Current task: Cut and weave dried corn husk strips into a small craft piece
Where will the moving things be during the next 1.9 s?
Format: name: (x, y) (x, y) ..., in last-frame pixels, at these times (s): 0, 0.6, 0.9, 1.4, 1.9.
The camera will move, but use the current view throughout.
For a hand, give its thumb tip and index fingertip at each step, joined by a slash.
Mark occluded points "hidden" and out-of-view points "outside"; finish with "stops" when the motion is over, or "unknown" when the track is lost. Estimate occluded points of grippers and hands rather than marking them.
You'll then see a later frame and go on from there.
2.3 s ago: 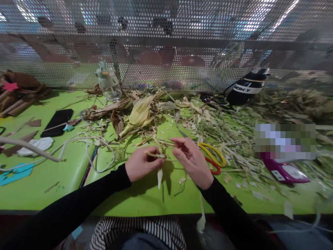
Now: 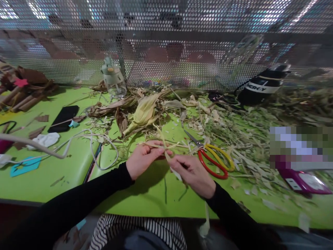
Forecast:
woven corn husk strips: (166, 151) (165, 139) (162, 137) (164, 142) (166, 145)
left hand: (167, 148)/(167, 146) (169, 142)/(163, 139) (166, 135)/(161, 134) (168, 140)/(165, 143) (171, 143)/(165, 149)
right hand: (170, 159)/(177, 172) (167, 143)/(166, 149) (165, 138)/(166, 147) (169, 135)/(170, 141) (173, 132)/(171, 135)

